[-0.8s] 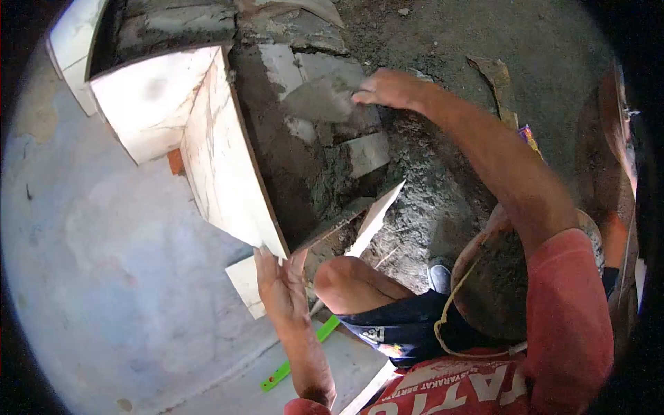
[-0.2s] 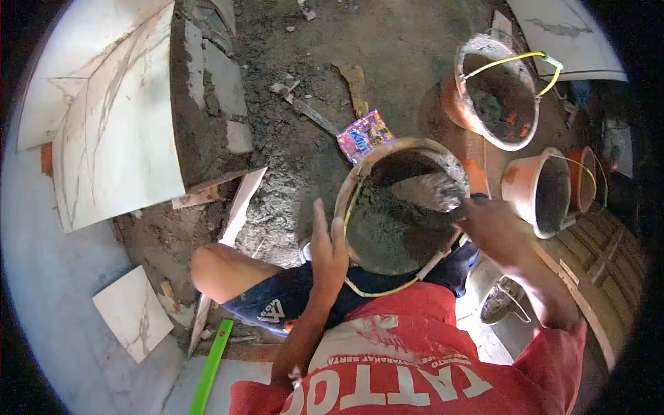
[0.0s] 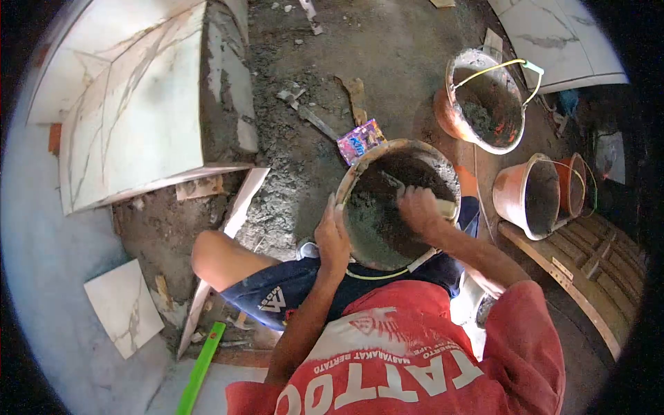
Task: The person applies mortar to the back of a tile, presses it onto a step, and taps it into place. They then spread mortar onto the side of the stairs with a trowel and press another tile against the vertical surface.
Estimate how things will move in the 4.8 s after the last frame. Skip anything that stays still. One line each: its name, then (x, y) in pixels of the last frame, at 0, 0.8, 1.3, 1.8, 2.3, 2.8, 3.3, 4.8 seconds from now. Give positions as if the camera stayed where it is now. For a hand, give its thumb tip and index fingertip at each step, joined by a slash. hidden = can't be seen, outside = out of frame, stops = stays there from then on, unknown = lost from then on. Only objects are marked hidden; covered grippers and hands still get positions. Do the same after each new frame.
steel trowel with wooden handle: (403, 189) (374, 210) (392, 155) (349, 169) (414, 190) (409, 244) (352, 136) (400, 245)
left hand: (341, 210)/(331, 195) (191, 201)/(194, 190) (175, 171)/(184, 172) (181, 170)/(188, 169) (338, 220)/(323, 203) (342, 219)/(328, 203) (158, 178)/(165, 171) (337, 216)/(333, 208)
right hand: (409, 209)/(411, 202) (402, 266)/(394, 249) (365, 212)/(366, 197) (355, 239)/(358, 218) (427, 213)/(427, 208) (433, 259)/(439, 254) (359, 182)/(353, 171) (419, 260)/(424, 253)

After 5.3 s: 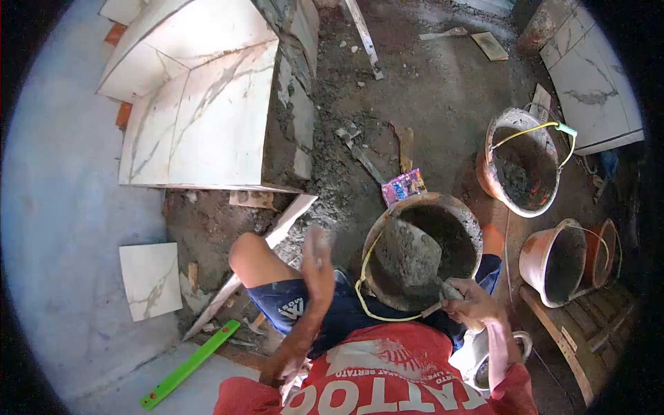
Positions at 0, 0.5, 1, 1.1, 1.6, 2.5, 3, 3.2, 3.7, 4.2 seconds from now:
steel trowel with wooden handle: (423, 266) (397, 166) (313, 154) (360, 174) (439, 232) (426, 237) (457, 96) (314, 112) (334, 114) (292, 134)
left hand: (323, 242)/(311, 228) (258, 190)/(236, 169) (250, 190)/(247, 171) (252, 190)/(246, 169) (373, 248)/(366, 230) (268, 246)/(256, 230) (252, 240)/(238, 228) (254, 240)/(237, 227) (249, 241)/(234, 229) (245, 248)/(235, 236)
right hand: (442, 306)/(444, 304) (390, 180)/(387, 167) (302, 209)/(313, 188) (349, 239)/(358, 217) (444, 257)/(447, 250) (439, 277)/(439, 275) (405, 108)/(420, 106) (310, 155)/(327, 139) (332, 125)/(331, 134) (304, 141)/(302, 153)

